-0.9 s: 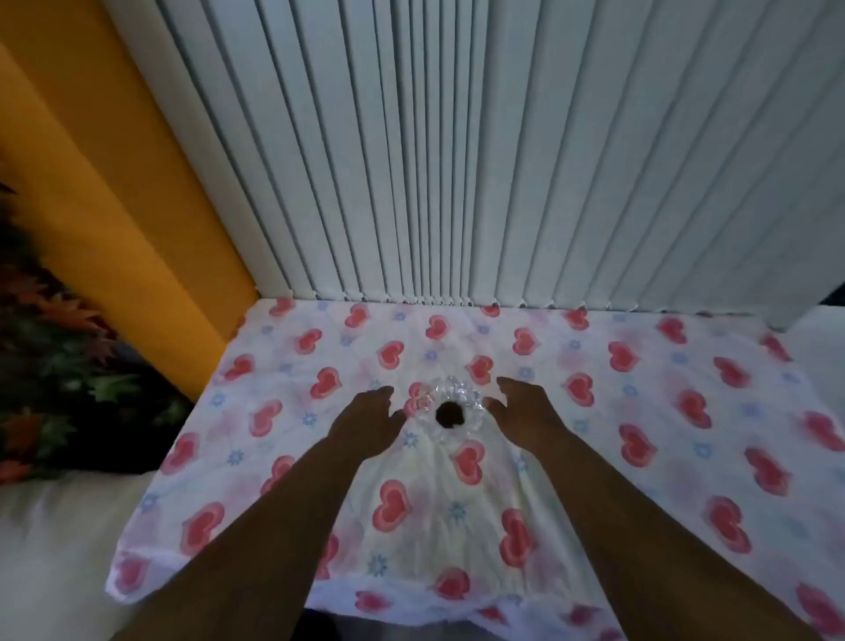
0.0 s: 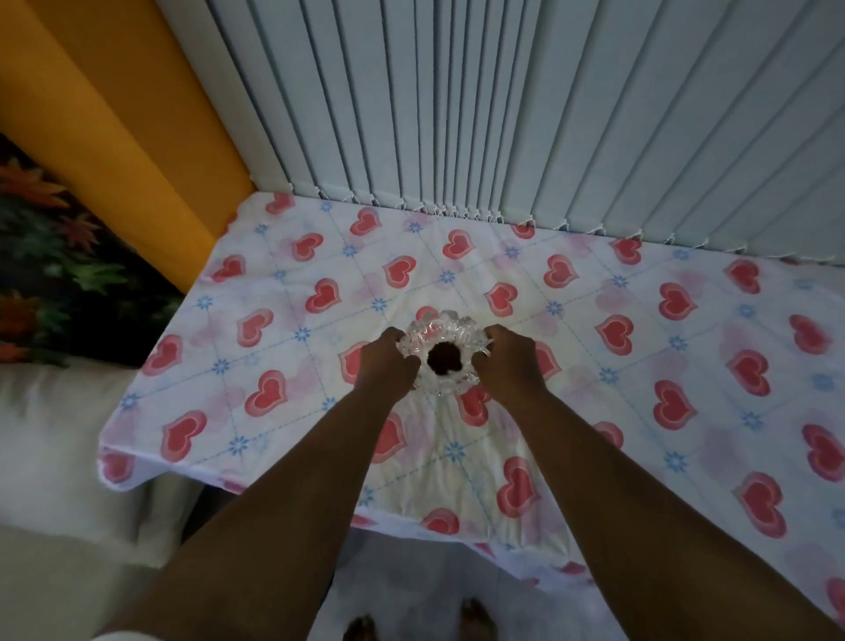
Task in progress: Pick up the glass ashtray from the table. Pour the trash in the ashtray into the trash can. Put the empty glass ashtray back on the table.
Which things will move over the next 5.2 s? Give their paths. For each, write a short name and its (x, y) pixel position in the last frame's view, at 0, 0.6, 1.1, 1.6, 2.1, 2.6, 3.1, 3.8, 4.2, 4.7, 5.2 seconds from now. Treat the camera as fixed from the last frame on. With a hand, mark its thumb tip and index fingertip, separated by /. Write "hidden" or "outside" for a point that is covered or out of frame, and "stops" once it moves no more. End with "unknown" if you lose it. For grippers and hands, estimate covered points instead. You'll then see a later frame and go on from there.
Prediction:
clear glass ashtray: (445, 354) (250, 536) outside (270, 587) (274, 576) (273, 582) (274, 599) (279, 599) (277, 577) stops
left hand: (409, 358)/(404, 341) (213, 553)/(203, 535) outside (249, 609)/(239, 592) (257, 602)/(244, 585) (233, 612)/(220, 604) (243, 615)/(218, 609) (246, 610)/(220, 606) (247, 607)/(220, 602) (302, 607)/(246, 579) (299, 602)/(246, 578)
right hand: (481, 354)/(486, 335) (282, 519)/(282, 473) (240, 623)/(232, 588) (281, 575)/(277, 556) (278, 544)/(269, 564) (252, 580)/(257, 577) (279, 626)/(252, 597) (282, 624)/(256, 596) (264, 587)/(267, 565) (285, 539)/(275, 568) (302, 607)/(277, 542)

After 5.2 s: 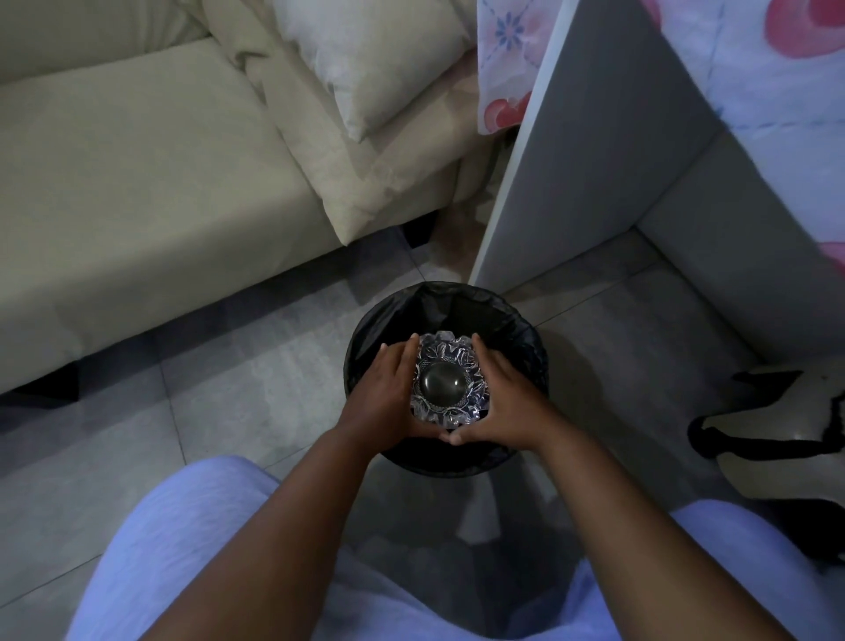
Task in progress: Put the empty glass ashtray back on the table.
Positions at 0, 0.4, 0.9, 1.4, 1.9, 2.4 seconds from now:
clear glass ashtray: (448, 381) (449, 373) (663, 226) hidden hidden hidden
left hand: (454, 434)/(414, 333) (459, 433)/(414, 329) (840, 417)/(521, 94) unknown
right hand: (449, 443)/(475, 334) (451, 424)/(483, 326) (651, 420)/(746, 151) unknown

